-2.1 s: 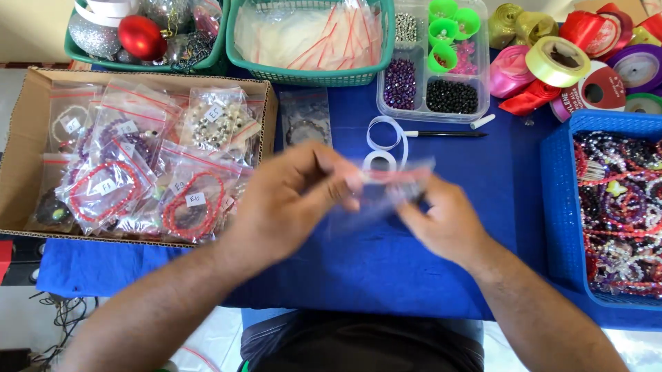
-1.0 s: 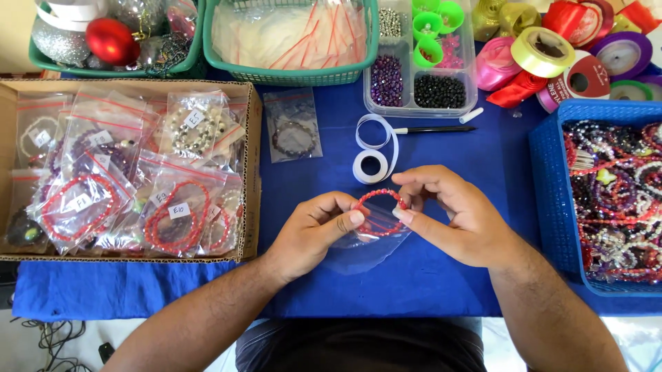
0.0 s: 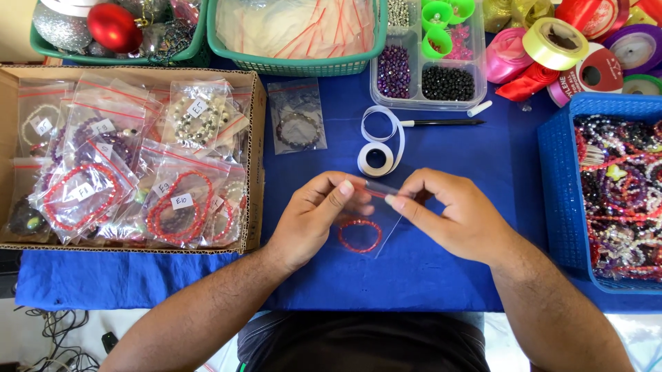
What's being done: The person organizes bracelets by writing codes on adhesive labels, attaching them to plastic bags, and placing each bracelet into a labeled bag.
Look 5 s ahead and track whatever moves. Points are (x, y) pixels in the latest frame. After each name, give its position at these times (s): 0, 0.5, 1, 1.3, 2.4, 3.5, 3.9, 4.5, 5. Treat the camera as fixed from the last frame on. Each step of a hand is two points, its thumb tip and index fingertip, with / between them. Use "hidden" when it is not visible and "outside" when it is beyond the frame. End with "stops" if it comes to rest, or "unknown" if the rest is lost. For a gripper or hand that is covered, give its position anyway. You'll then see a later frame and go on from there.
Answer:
red bead bracelet: (360, 236) (369, 231) (368, 241) (372, 241) (372, 241) (372, 194) (318, 144) (278, 136) (282, 141)
small clear zip bag: (364, 221) (370, 216) (370, 224) (372, 225) (373, 224) (380, 173) (321, 127) (282, 124) (287, 128)
left hand: (344, 186)/(361, 190) (349, 189)/(357, 192) (360, 199)/(363, 199) (359, 198)/(365, 198) (355, 194)/(362, 198) (321, 177)/(336, 165) (371, 235)/(344, 243) (368, 246)/(348, 245) (364, 248)/(351, 242)
right hand: (395, 209)/(399, 204) (401, 191)/(402, 189) (387, 203)/(388, 197) (386, 202)/(389, 199) (394, 205)/(399, 204) (392, 195)/(414, 159) (323, 136)/(332, 108) (287, 148)/(288, 132) (286, 145)/(286, 137)

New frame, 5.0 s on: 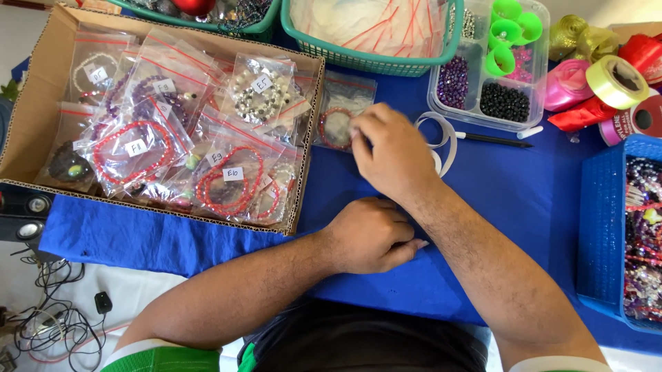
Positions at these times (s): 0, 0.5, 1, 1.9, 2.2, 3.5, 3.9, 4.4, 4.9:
silver and dark bead bracelet: hidden hidden hidden outside hidden (430, 231) (431, 229) (459, 202) (459, 209)
small clear zip bag: hidden hidden hidden hidden hidden hidden outside (415, 255) (422, 244)
left hand: (419, 252)/(403, 244) (424, 253)/(395, 250) (421, 237)/(394, 238) (421, 227)/(394, 231) (423, 224)/(404, 225) (378, 49)/(373, 25) outside (454, 247)/(437, 197) (443, 278)/(436, 211)
right hand: (353, 135)/(355, 128) (473, 167)/(479, 165) outside outside outside (431, 227)/(442, 221) (432, 225)/(443, 220) (478, 206)/(467, 202) (474, 223)/(469, 194)

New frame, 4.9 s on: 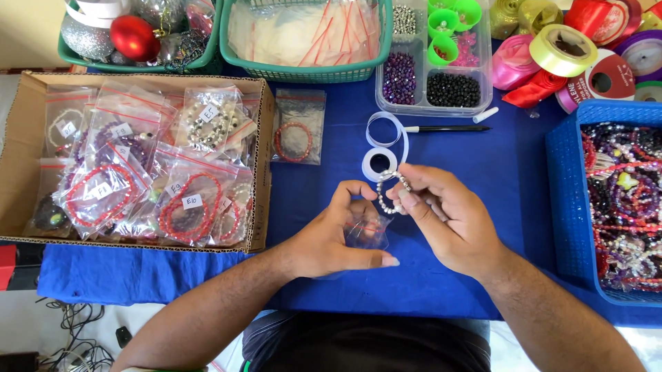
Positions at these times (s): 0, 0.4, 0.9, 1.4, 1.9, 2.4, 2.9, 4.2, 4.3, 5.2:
silver and dark bead bracelet: (393, 192) (381, 209) (376, 212) (366, 216) (365, 218) (374, 193) (376, 192) (379, 193) (379, 195) (375, 201)
small clear zip bag: (364, 231) (363, 237) (359, 246) (356, 244) (363, 237) (374, 225) (373, 224) (369, 227) stops
left hand: (386, 262)/(375, 199) (384, 254)/(376, 195) (382, 259)/(378, 195) (379, 258)/(375, 194) (378, 252)/(372, 189) (372, 225)/(366, 179) (358, 195)/(371, 184) (357, 200)/(368, 166) stops
right hand: (409, 204)/(399, 176) (407, 214)/(397, 192) (403, 220)/(399, 198) (394, 225)/(386, 205) (391, 227)/(383, 212) (396, 209)/(393, 190) (395, 204)/(402, 195) (398, 216)/(388, 180) (396, 215)/(387, 183) (397, 215)/(386, 193)

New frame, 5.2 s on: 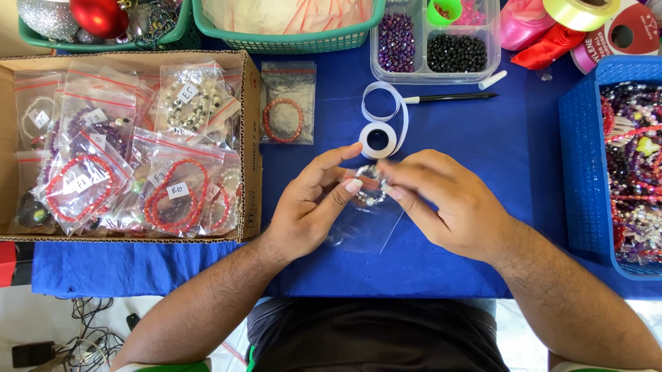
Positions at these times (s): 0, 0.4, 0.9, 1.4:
silver and dark bead bracelet: (368, 186) (366, 196) (374, 186) (381, 212)
small clear zip bag: (366, 216) (367, 214) (378, 198) (383, 202)
left hand: (354, 188)/(360, 147) (353, 189)/(360, 152) (367, 202)/(370, 160) (363, 200)/(374, 187)
right hand: (393, 199)/(380, 176) (392, 201)/(380, 179) (398, 189)/(394, 175) (399, 194)/(393, 171)

